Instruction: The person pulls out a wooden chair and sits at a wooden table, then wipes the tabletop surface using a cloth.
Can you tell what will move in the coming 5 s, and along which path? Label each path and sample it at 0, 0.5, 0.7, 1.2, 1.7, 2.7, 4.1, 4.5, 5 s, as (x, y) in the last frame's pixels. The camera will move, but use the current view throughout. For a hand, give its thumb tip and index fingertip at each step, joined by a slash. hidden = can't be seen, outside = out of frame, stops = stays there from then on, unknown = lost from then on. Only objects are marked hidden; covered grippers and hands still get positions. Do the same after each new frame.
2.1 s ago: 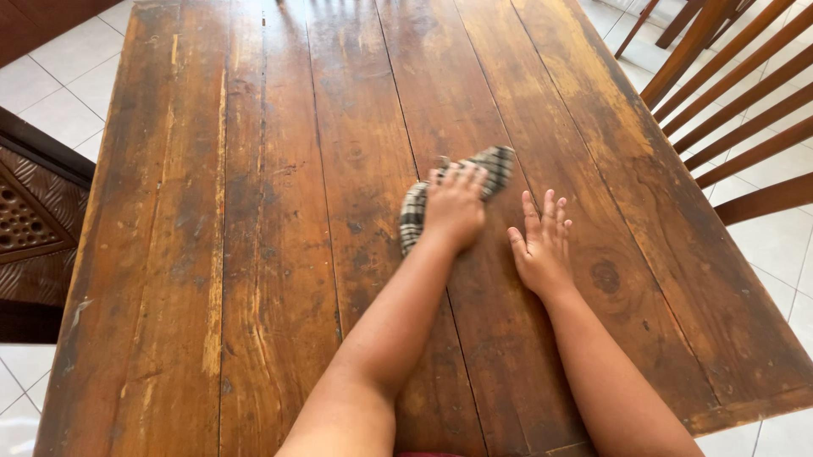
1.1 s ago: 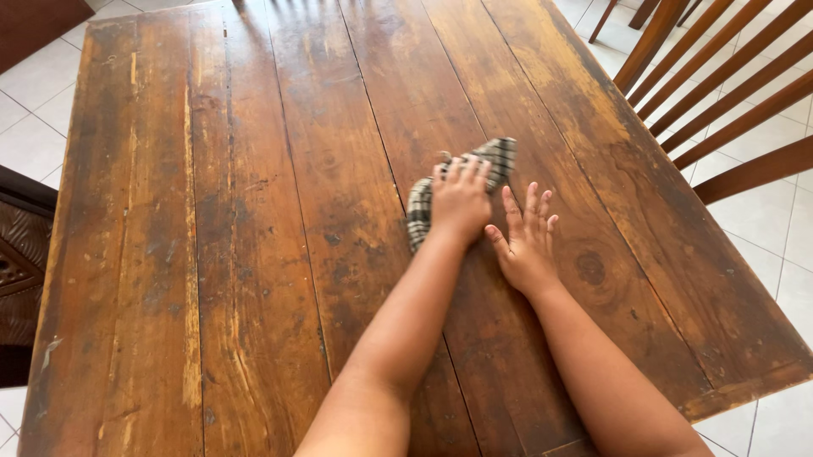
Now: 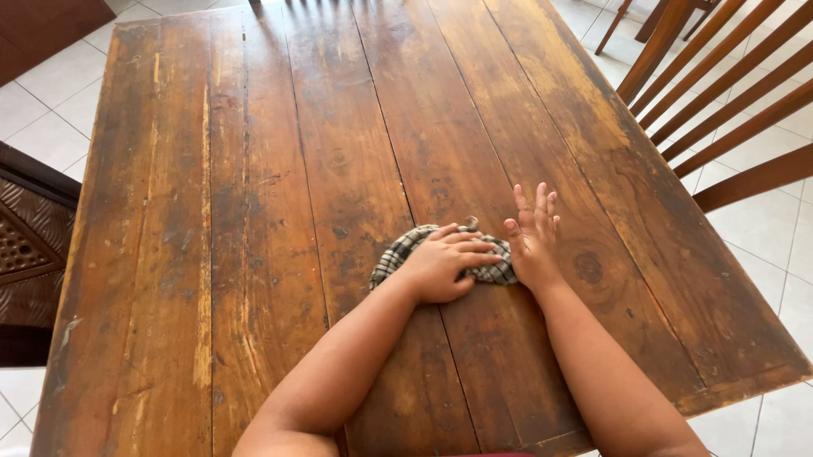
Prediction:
black and white checkered cloth: (441, 256) (292, 213) (404, 233) (274, 280) (207, 298) (149, 289) (367, 241) (161, 261) (191, 245)
left hand: (468, 280)/(501, 263) (319, 207)/(304, 180) (430, 246)/(439, 211) (305, 279)/(295, 244) (238, 290)/(219, 256) (177, 270)/(141, 249) (384, 245)/(390, 212) (188, 250)/(180, 220) (215, 233)/(192, 209)
right hand: (505, 222)/(517, 188) (503, 221)/(516, 187) (499, 219)/(514, 186) (506, 220)/(509, 200) (405, 265)/(415, 227) (404, 255)/(423, 210) (404, 269)/(421, 225) stops

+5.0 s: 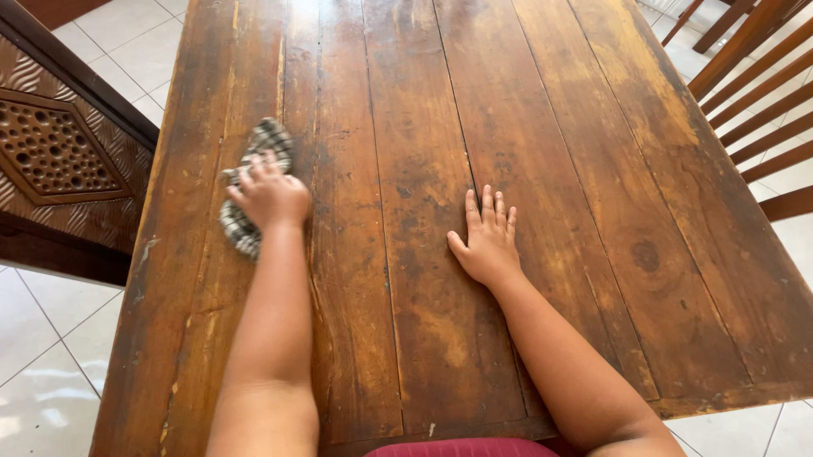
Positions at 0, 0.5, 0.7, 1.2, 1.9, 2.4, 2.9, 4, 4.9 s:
black and white checkered cloth: (258, 187) (375, 193) (213, 200) (284, 194) (234, 208) (300, 206) (297, 223) (220, 284) (439, 276)
left hand: (281, 179)/(262, 154) (399, 207)/(413, 178) (240, 194)/(229, 166) (314, 187)/(292, 162) (259, 200)/(247, 174) (329, 206)/(306, 176) (324, 223)/(318, 191) (247, 279)/(251, 251) (467, 296)/(487, 264)
right hand: (451, 235)/(471, 194) (460, 223)/(481, 183) (459, 224)/(478, 184) (456, 222)/(476, 184) (465, 220)/(484, 184) (460, 223)/(484, 187) (478, 233)/(489, 191) (492, 227)/(505, 174) (527, 188)/(539, 163)

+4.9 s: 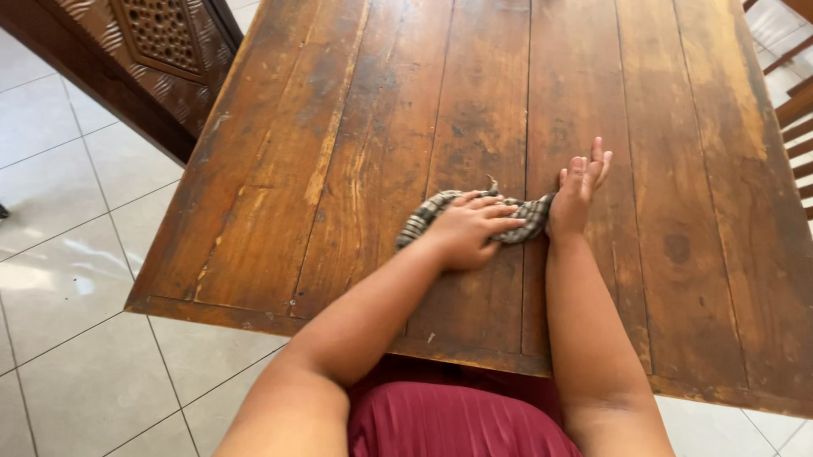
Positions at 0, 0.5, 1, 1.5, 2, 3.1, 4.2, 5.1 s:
black and white checkered cloth: (473, 217) (171, 205) (436, 246) (461, 262) (379, 244) (216, 251) (214, 307) (472, 186)
left hand: (493, 241)/(520, 218) (204, 195)/(176, 168) (481, 267)/(487, 235) (285, 214)/(298, 199) (223, 210)/(218, 183) (162, 212)/(154, 184) (173, 236)/(160, 209) (264, 151)/(249, 124)
right hand: (581, 158)/(600, 139) (575, 158)/(573, 136) (470, 210)/(463, 180) (487, 288)/(471, 263) (367, 277)/(362, 239) (218, 288)/(193, 263) (217, 344)/(180, 320) (449, 184)/(456, 153)

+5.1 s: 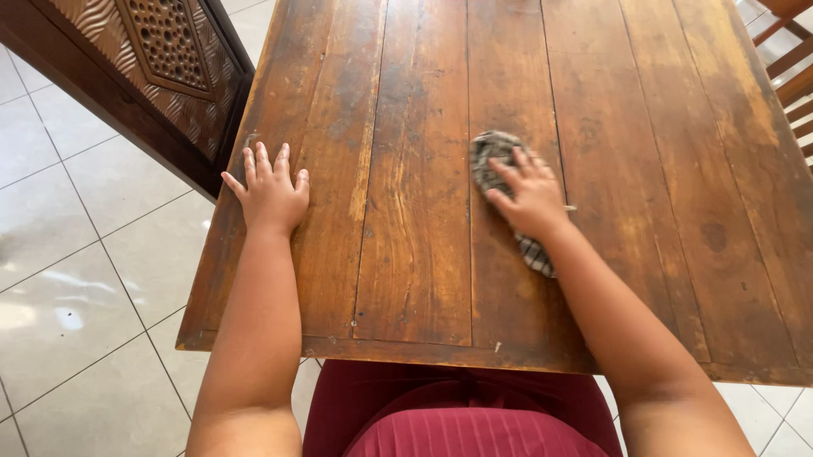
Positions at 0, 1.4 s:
black and white checkered cloth: (512, 193) (383, 119)
right hand: (490, 193)/(493, 161) (366, 115)/(367, 91)

